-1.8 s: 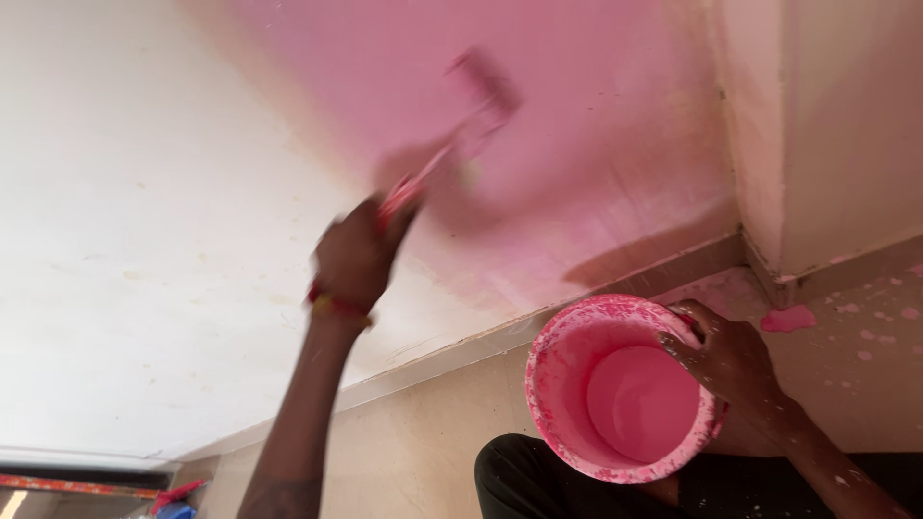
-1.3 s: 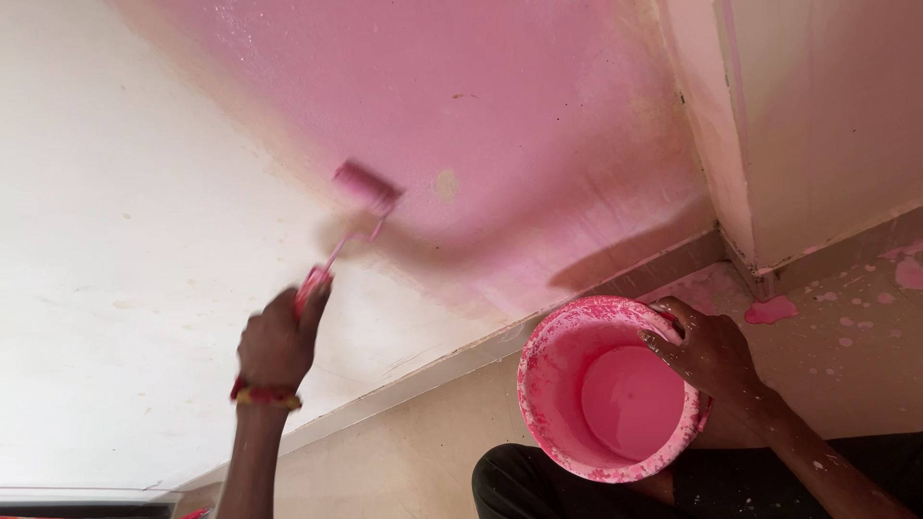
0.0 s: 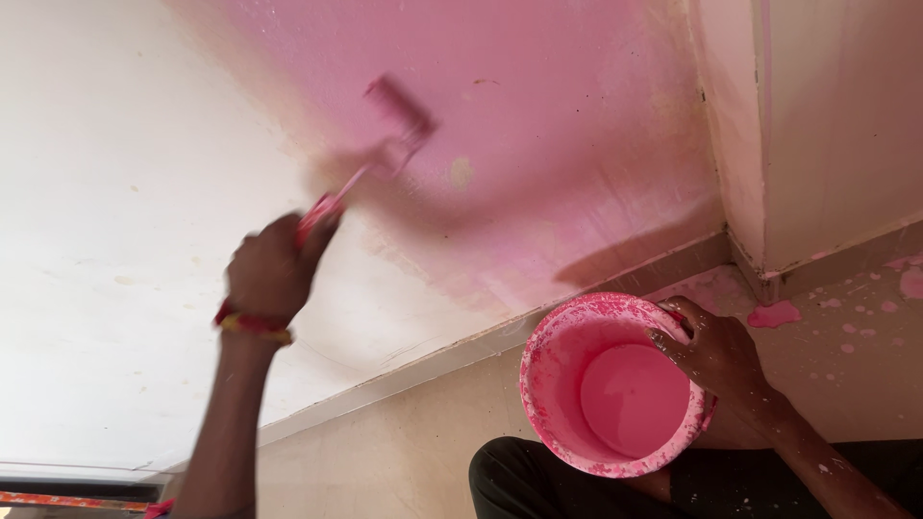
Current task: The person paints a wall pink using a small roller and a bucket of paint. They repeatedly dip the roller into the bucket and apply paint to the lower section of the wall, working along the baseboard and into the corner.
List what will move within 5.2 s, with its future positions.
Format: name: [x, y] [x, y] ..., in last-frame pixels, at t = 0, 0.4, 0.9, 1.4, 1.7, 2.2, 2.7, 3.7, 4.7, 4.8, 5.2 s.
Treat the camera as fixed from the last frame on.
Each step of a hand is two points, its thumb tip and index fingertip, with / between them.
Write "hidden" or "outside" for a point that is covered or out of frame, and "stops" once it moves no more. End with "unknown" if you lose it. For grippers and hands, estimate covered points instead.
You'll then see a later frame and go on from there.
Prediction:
small pink paint roller: [368, 166] [464, 86] [290, 222] [472, 65] [452, 80] [317, 188] [504, 33] [401, 102] [304, 198] [314, 185] outside
pink plastic paint bucket: [616, 385] [617, 388] [611, 386] [614, 388] [614, 388] [611, 384] [617, 386] [612, 384] [608, 381] [611, 372] [613, 357]
left hand: [334, 215]/[309, 252] [423, 144]/[391, 171] [259, 269]/[239, 312] [434, 120]/[405, 144] [413, 140]/[386, 166] [283, 235]/[258, 282] [496, 65]/[451, 94] [359, 166]/[332, 195] [268, 249]/[255, 264] [281, 233]/[268, 250] [463, 51]/[433, 99]
right hand: [653, 336]/[663, 310] [652, 338]/[663, 314] [644, 337]/[655, 309] [649, 337]/[659, 312] [648, 340]/[658, 313] [646, 337]/[657, 307] [652, 336]/[659, 309] [646, 336]/[657, 310] [639, 333]/[651, 297] stops

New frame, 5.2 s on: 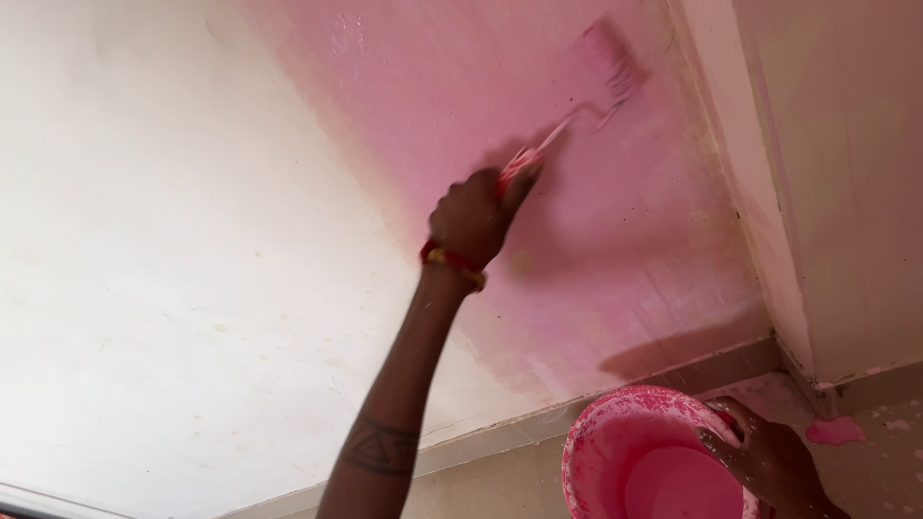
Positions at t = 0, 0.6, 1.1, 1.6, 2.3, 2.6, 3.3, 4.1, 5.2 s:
small pink paint roller: [568, 118] [368, 269] [505, 152] [468, 188] [420, 214] [532, 122] [357, 270] [480, 155] [517, 127]
pink plastic paint bucket: [660, 461] [655, 481] [656, 487] [652, 493] [657, 491] [662, 489] [655, 488] [656, 499] [661, 497]
left hand: [531, 171]/[501, 203] [339, 307]/[326, 331] [472, 192]/[439, 225] [434, 229]/[415, 261] [391, 252]/[363, 294] [506, 162]/[476, 205] [328, 307]/[309, 355] [454, 197]/[433, 239] [501, 154]/[467, 202]

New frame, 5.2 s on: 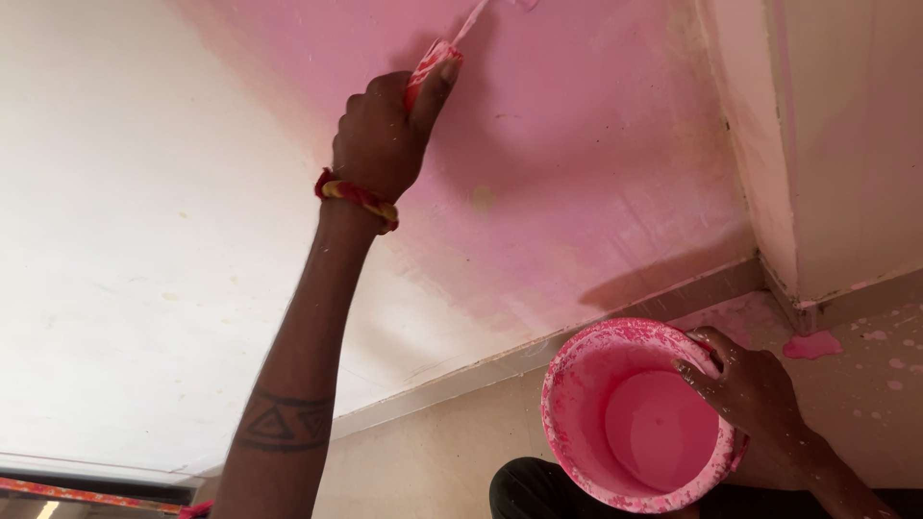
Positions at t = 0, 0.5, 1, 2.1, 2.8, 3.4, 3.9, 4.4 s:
small pink paint roller: [466, 27] [313, 211] [327, 235] [470, 277] [529, 309] [533, 286] [534, 274] [560, 257]
pink plastic paint bucket: [642, 415] [633, 415] [641, 415] [661, 406] [667, 407] [683, 406] [524, 406] [524, 406]
left hand: [448, 65]/[417, 130] [298, 255]/[290, 307] [322, 285]/[343, 321] [474, 321]/[502, 336] [536, 348]/[568, 365] [539, 324]/[569, 343] [541, 317]/[580, 341] [597, 303]/[627, 322]
right hand: [676, 365]/[690, 339] [663, 369]/[675, 339] [678, 366]/[689, 338] [725, 354]/[740, 322] [756, 351]/[762, 320] [805, 357]/[811, 325] [683, 359]/[673, 302] [605, 399]/[556, 352]

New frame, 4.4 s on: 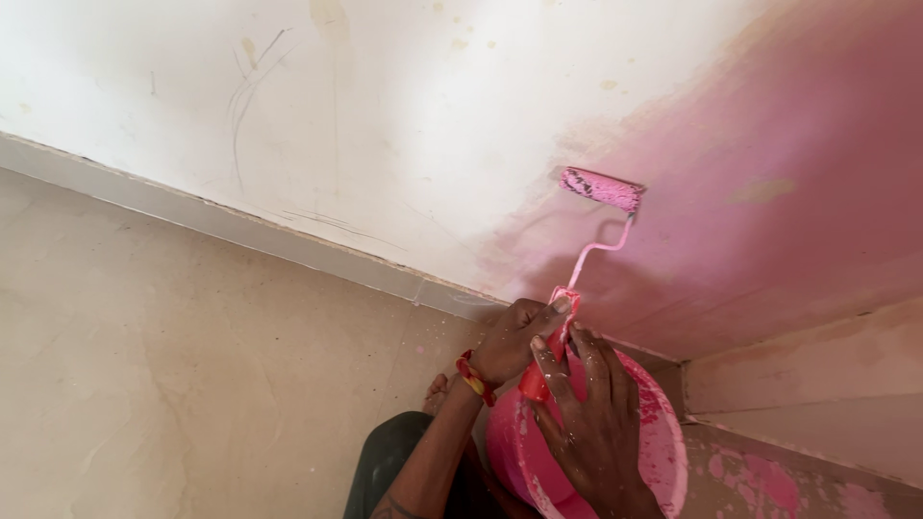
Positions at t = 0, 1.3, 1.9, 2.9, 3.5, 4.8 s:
small pink paint roller: [586, 251] [690, 142] [606, 207] outside hidden hidden
left hand: [559, 307]/[554, 335] [519, 290]/[523, 312] [521, 294]/[513, 313] [531, 290]/[517, 312] [540, 284]/[520, 305] [567, 288]/[536, 302]
right hand: [533, 402]/[541, 339] [549, 307]/[571, 304] [513, 367]/[534, 368] [755, 9]/outside outside outside

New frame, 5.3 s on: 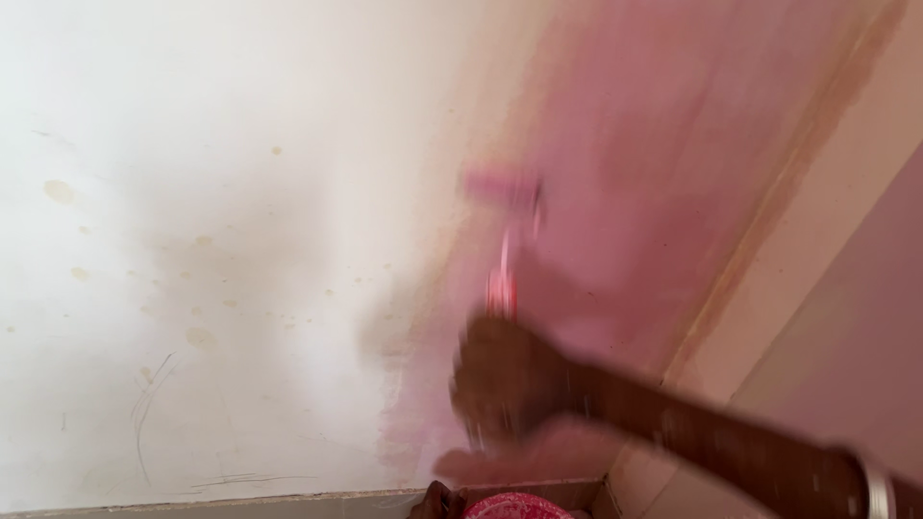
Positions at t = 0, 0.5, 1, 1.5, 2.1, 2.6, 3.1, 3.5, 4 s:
small pink paint roller: [506, 248] [501, 304] [561, 104] [531, 196] [508, 333] [511, 324] [550, 134] [534, 369] [574, 168]
left hand: [477, 460]/[460, 470] [482, 465]/[459, 482] [478, 468]/[457, 482] [478, 468]/[458, 484] [475, 484]/[457, 497] [474, 485]/[455, 502] [469, 495]/[452, 509] [468, 497]/[452, 513] [465, 498]/[449, 516]
right hand: [467, 410]/[481, 400] [472, 465]/[481, 454] [478, 282]/[491, 273] [482, 366]/[495, 356] [490, 488]/[499, 473] [490, 486]/[499, 473] [491, 303]/[507, 295] outside [517, 320]/[536, 313]

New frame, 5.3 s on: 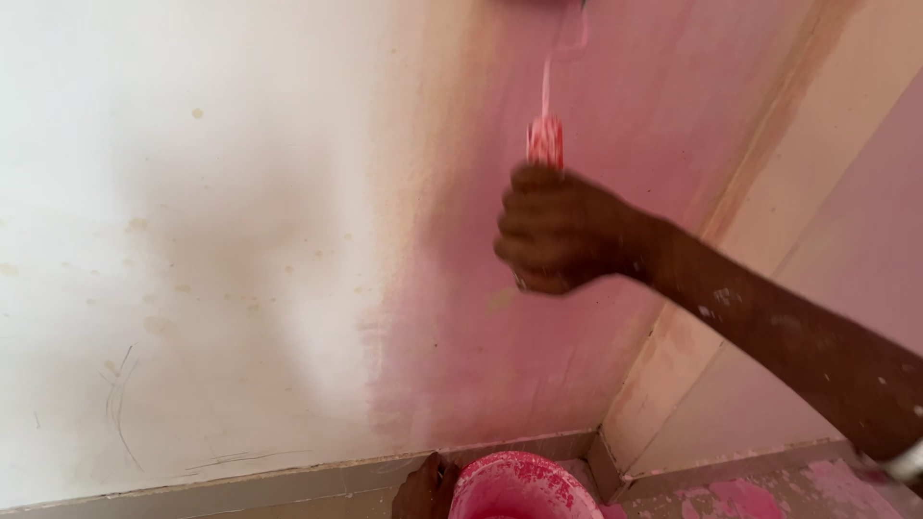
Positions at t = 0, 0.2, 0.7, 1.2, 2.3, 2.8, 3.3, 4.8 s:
small pink paint roller: [547, 84] [522, 185] [560, 64] [519, 291] [582, 70] [542, 307] [545, 260] [524, 243]
right hand: [524, 269]/[538, 258] [491, 354]/[501, 346] [503, 248]/[515, 237] [518, 444]/[529, 431] [520, 239]/[533, 230] [538, 455]/[543, 439] [525, 410]/[536, 399] [481, 403]/[491, 394]

